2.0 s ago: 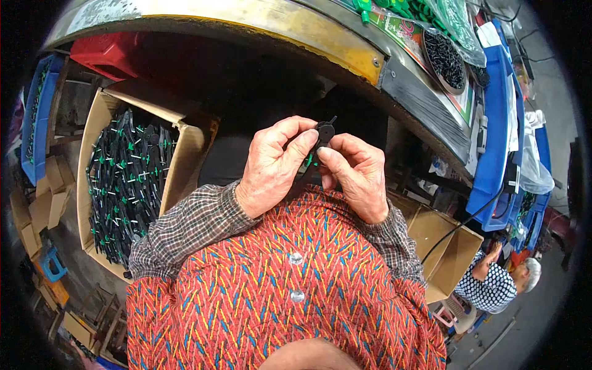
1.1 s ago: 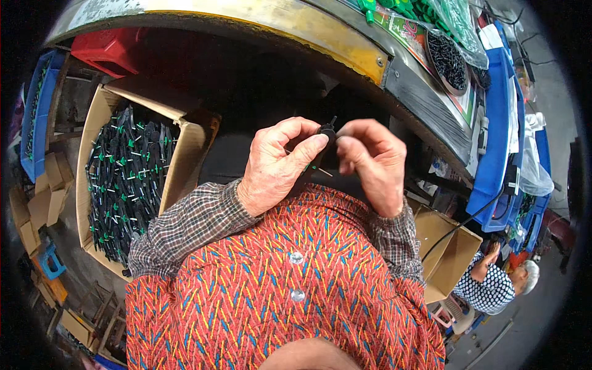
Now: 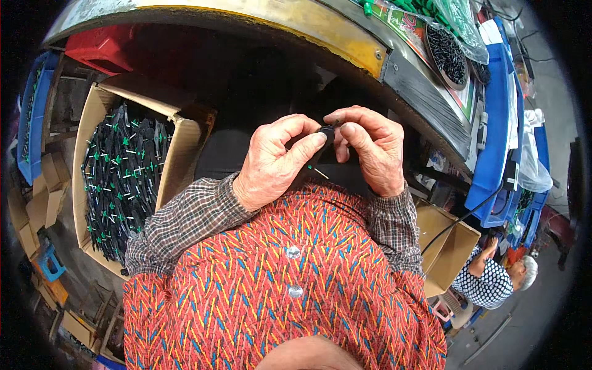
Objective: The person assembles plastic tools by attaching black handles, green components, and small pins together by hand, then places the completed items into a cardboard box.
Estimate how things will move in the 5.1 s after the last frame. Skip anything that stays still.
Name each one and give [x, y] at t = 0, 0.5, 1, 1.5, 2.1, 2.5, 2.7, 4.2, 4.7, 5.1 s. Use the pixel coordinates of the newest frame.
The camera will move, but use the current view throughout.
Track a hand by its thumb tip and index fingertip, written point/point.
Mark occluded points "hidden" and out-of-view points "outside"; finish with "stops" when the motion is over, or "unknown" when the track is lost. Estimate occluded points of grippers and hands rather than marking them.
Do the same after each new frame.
black compass body: [313, 159] [312, 154] [313, 147] [314, 131] [306, 123] [309, 131] [312, 149] [314, 162] [323, 158] [312, 175]
green plastic compass cap: hidden hidden hidden hidden outside [406, 44] [392, 110] [358, 149] [351, 151] [340, 146]
left hand: [322, 138]/[320, 141] [319, 136]/[316, 136] [322, 140]/[322, 138] [317, 122]/[316, 120] [303, 114]/[302, 111] [310, 121]/[309, 120] [321, 139]/[324, 137] [329, 166]/[326, 156] [324, 164]/[324, 152] [328, 160]/[323, 166]
right hand: [340, 125]/[329, 120] [331, 133]/[326, 120] [334, 126]/[333, 123] [391, 28]/[391, 16] [382, 11]/outside [416, 53]/[416, 35] [404, 113]/[402, 96] [371, 146]/[361, 136] [358, 150]/[352, 142] [351, 131]/[340, 131]

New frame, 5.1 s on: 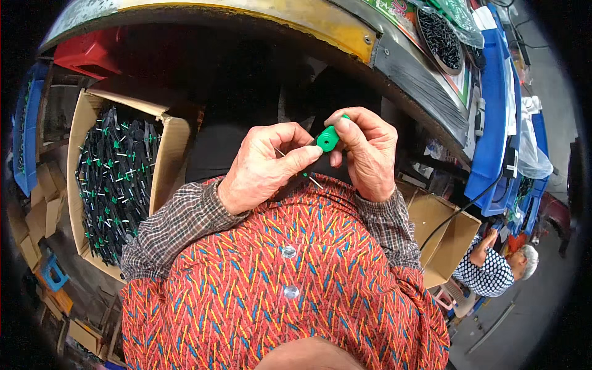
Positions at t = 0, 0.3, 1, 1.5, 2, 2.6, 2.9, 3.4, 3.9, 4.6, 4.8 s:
black compass body: [302, 169] [299, 170] [298, 168] [299, 165] [306, 143] [305, 138] [304, 142] [301, 144] [305, 150] [300, 153] [299, 153]
green plastic compass cap: [329, 138] [324, 135] [318, 134] [322, 131] [327, 109] [324, 108] [324, 110] [327, 107] stops
small black pin: hidden hidden hidden hidden hidden hidden [431, 56] [440, 64] [350, 108] [325, 119] [324, 119]
left hand: [318, 153]/[313, 159] [313, 149]/[310, 155] [311, 147]/[307, 154] [315, 144]/[314, 148] [314, 128]/[312, 126] [312, 124]/[311, 127] [312, 128]/[310, 129] [315, 125]/[315, 125] [320, 126]/[318, 128] [317, 129]/[319, 127] [315, 129]/[316, 126]
right hand: [340, 121]/[329, 122] [332, 118]/[324, 122] [328, 118]/[319, 121] [331, 117]/[323, 116] [433, 86]/[441, 76] [431, 63]/[441, 52] [439, 64]/[443, 59] [446, 75]/[447, 65] [355, 116]/[360, 104] [323, 130]/[336, 117] [323, 128]/[336, 117]

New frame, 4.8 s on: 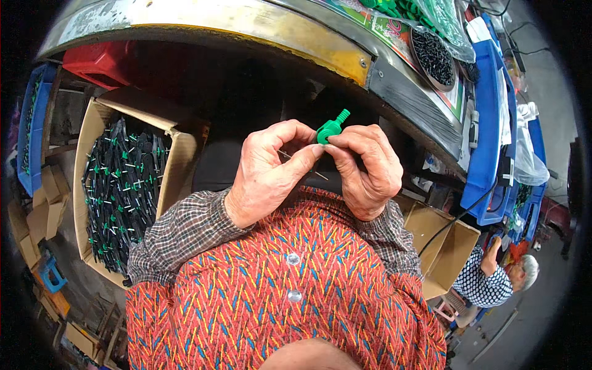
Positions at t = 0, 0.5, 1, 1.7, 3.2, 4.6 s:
black compass body: [303, 170] [302, 150] [300, 149] [310, 158] outside hidden
green plastic compass cap: [331, 129] [329, 125] [325, 125] [332, 131] outside hidden
left hand: [318, 148]/[319, 146] [315, 144]/[314, 135] [311, 145]/[311, 135] [320, 153]/[320, 152] unknown
right hand: [325, 148]/[338, 137] [323, 139]/[337, 134] [318, 140]/[332, 134] [320, 141]/[329, 149] [362, 81]/[364, 73] [403, 62]/[399, 54]

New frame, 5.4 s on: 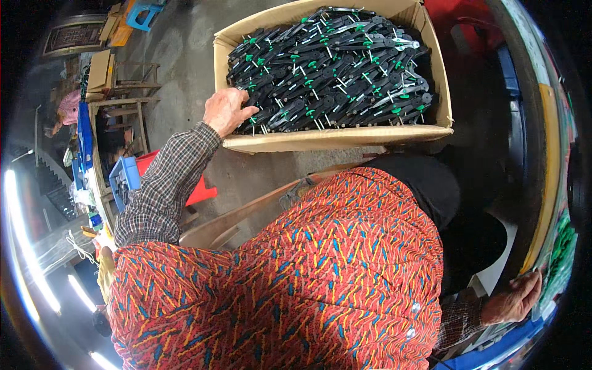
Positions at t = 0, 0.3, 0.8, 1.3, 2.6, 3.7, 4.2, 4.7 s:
black compass body: hidden [268, 41] [404, 72] [504, 223] [507, 254] [505, 266] [502, 266] [498, 268]
left hand: [254, 111]/[242, 106] [269, 48]/[255, 45] [411, 58]/[413, 64] [516, 213]/[514, 215] [518, 252]/[511, 255] [513, 265]/[506, 266] [509, 268]/[502, 268] [506, 270]/[498, 270]
right hand: [535, 276]/[538, 269] [532, 273]/[533, 270] [528, 273]/[529, 268] [497, 235]/[498, 227] [490, 265]/[506, 262] [519, 317]/[523, 319] [519, 318]/[523, 320] [521, 325]/[521, 325]

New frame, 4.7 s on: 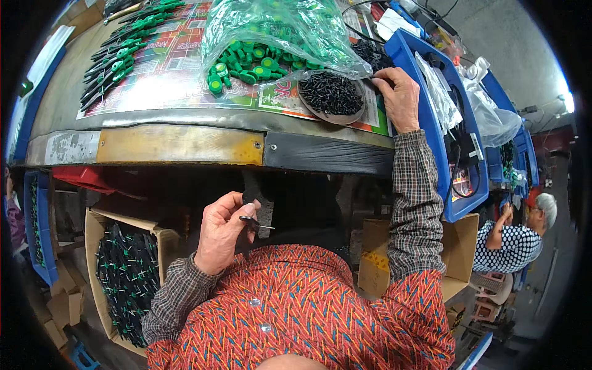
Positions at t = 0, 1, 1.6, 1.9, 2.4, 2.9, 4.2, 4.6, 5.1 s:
black compass body: [249, 216] [257, 226] [256, 237] [255, 239] [256, 239] [251, 239] [249, 227] stops
small black disc insert with stem: hidden [325, 157] [259, 215] [260, 216] [258, 217] [254, 214] [249, 198] stops
left hand: [252, 204]/[257, 207] [257, 216]/[266, 211] [260, 228]/[262, 219] [261, 227]/[261, 222] [260, 228]/[260, 222] [253, 220]/[255, 223] [242, 213]/[251, 210] stops
right hand: [376, 80]/[378, 77] [335, 150]/[331, 143] [266, 208]/[265, 204] [264, 207]/[264, 204] [263, 210]/[265, 206] [259, 212]/[260, 208] [255, 226]/[253, 218] stops

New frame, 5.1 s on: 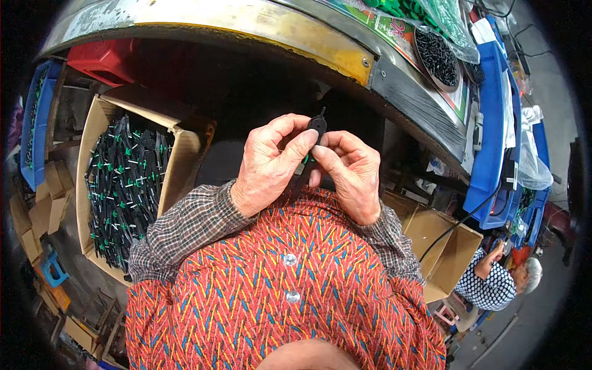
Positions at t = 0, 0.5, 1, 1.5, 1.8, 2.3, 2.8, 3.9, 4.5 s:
black compass body: [307, 154] [309, 165] [312, 162] [315, 154] [320, 146] [314, 142] [309, 141] [318, 167] [319, 176]
small black disc insert with stem: [321, 117] [330, 135] [330, 129] [332, 126] [339, 119] [330, 113] [324, 112] [343, 141] [344, 154]
green plastic compass cap: hidden hidden hidden hidden hidden hidden outside [369, 128] [364, 141]
left hand: [311, 133]/[319, 131] [321, 148]/[325, 148] [323, 142]/[324, 146] [326, 143]/[325, 141] [332, 138]/[333, 137] [321, 131]/[320, 132] [315, 128]/[315, 129] [335, 159]/[334, 155] [335, 168]/[333, 162]
right hand: [316, 149]/[314, 147] [339, 126]/[330, 121] [332, 131]/[328, 128] [332, 130]/[332, 126] [339, 124]/[339, 121] [399, 25]/[402, 15] [377, 6]/outside [383, 120]/[376, 109] [377, 132]/[370, 123]

